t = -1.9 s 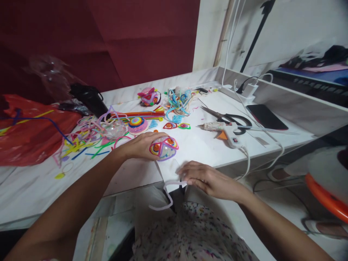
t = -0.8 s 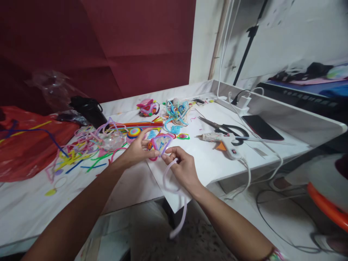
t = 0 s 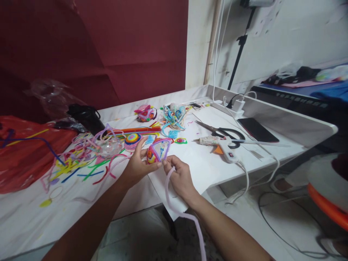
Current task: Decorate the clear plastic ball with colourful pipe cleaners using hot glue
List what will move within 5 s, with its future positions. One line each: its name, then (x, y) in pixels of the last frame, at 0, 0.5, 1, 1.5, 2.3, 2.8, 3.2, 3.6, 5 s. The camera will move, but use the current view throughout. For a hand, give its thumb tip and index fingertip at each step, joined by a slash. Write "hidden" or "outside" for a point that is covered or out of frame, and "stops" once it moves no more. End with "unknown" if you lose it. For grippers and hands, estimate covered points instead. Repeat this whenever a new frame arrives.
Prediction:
clear plastic half-ball decorated with pipe cleaners: (158, 151) (157, 152) (156, 155) (157, 155) (157, 160) stops
long lilac pipe cleaner: (184, 215) (187, 211) (186, 210) (186, 211) (191, 219) (193, 228) (194, 230) (178, 222) (168, 176)
left hand: (162, 163)/(147, 138) (161, 165)/(145, 138) (158, 167)/(143, 138) (159, 168)/(144, 139) (154, 172)/(150, 140) (155, 173)/(156, 145) (154, 173)/(154, 146) (173, 190)/(169, 185) (165, 180)/(166, 188)
right hand: (164, 161)/(164, 167) (162, 164)/(162, 171) (157, 166)/(163, 170) (157, 166)/(164, 171) (171, 169)/(170, 166) (175, 175)/(174, 172) (176, 177)/(174, 174) (178, 174)/(173, 166) (187, 155)/(187, 162)

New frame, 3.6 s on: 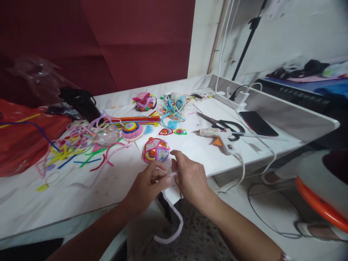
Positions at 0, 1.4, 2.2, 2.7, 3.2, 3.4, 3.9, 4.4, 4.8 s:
long lilac pipe cleaner: (174, 209) (166, 165) (207, 185) (202, 184) (199, 181) (193, 188) (175, 175) (188, 199) (189, 191)
left hand: (170, 179)/(167, 174) (163, 169)/(163, 177) (146, 134)/(148, 142) (132, 139)/(137, 135) (132, 152)/(139, 150) (151, 167)/(151, 165) (144, 162)/(147, 170) (153, 163)/(155, 165) (153, 153)/(152, 143)
right hand: (176, 164)/(171, 156) (187, 145)/(187, 152) (186, 148)/(181, 152) (181, 148)/(176, 150) (180, 143)/(174, 144) (165, 157)/(164, 158) (167, 163)/(163, 166) (170, 168)/(166, 173) (180, 162)/(180, 168)

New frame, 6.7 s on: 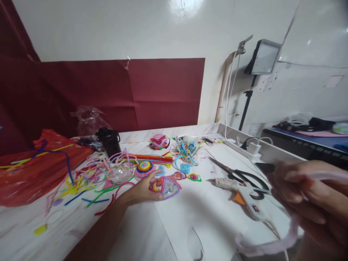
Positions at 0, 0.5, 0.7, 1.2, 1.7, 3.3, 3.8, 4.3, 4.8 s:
clear plastic half-ball decorated with pipe cleaners: (166, 187) (167, 186) (166, 186) (167, 190) (168, 178) hidden (170, 192) (168, 192) (165, 193)
long lilac pipe cleaner: (288, 238) (177, 186) (176, 188) (177, 190) (177, 183) (180, 175) (174, 176) (172, 178) (197, 166)
left hand: (164, 199)/(162, 172) (164, 196)/(165, 179) (164, 197)/(165, 178) (165, 204)/(164, 173) (168, 188)/(154, 163) unknown
right hand: (290, 177)/(274, 175) (181, 183)/(181, 190) (180, 187)/(180, 192) (182, 190)/(181, 192) (180, 180)/(184, 185) (183, 171)/(181, 180) (180, 181)/(174, 178) (175, 188)/(171, 186) (173, 188)/(170, 190)

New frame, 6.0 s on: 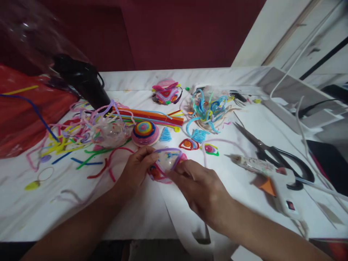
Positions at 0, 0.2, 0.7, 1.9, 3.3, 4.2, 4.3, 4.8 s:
long lilac pipe cleaner: (207, 144) (211, 133) (199, 139) (206, 136) (208, 150) (228, 122) (226, 120) (195, 129)
left hand: (161, 155)/(157, 157) (160, 156)/(156, 158) (161, 156)/(155, 159) (160, 152)/(158, 150) (165, 166)/(163, 156) (165, 170)/(163, 159) stops
right hand: (178, 178)/(170, 182) (176, 177)/(174, 183) (175, 173)/(170, 177) (178, 183)/(172, 179) (181, 180)/(169, 179) (183, 165)/(185, 166) (181, 160)/(182, 160) (189, 154)/(180, 156)

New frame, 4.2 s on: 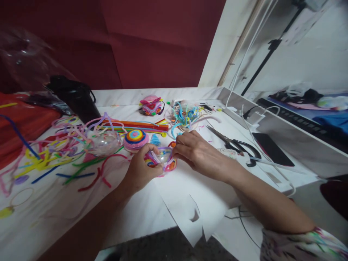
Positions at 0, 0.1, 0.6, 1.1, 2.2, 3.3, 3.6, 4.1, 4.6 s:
clear plastic half-ball decorated with pipe cleaners: (162, 159) (162, 160) (162, 161) (161, 160) hidden (157, 187) stops
long lilac pipe cleaner: (198, 120) (197, 119) (178, 129) (176, 125) (196, 124) (194, 145) (204, 131) (190, 128) (192, 128)
right hand: (173, 155)/(174, 157) (171, 152)/(172, 154) (176, 148)/(170, 151) (175, 152)/(172, 150) (186, 139)/(186, 143) (204, 151)/(201, 155) (219, 169)/(212, 167) (238, 160)/(240, 160) (246, 149)/(243, 147)

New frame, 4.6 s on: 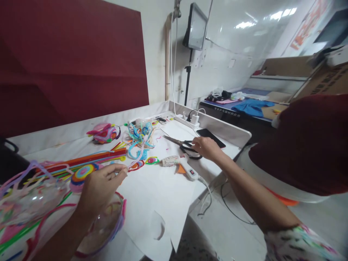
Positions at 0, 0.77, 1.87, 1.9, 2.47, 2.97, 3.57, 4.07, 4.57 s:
clear plastic half-ball decorated with pipe cleaners: (102, 226) (102, 226) (102, 226) (102, 226) (102, 226) (102, 226) (102, 226) (100, 228) (106, 205)
long lilac pipe cleaner: (142, 148) (139, 141) (148, 145) (148, 146) (160, 223) stops
short lilac pipe cleaner piece: hidden hidden hidden hidden (121, 168) (107, 184) (119, 194) (126, 185) (121, 190)
black-handled scissors: (186, 145) hidden (169, 187) (169, 188) (180, 160) (176, 151) (176, 154) stops
left hand: (125, 171)/(127, 171) (123, 163)/(125, 165) (131, 169)/(134, 174) (132, 169)/(133, 174) (131, 165)/(132, 168) (115, 181)/(114, 175) (116, 203)/(124, 179) (81, 260)/(85, 237) (90, 219)/(93, 219)

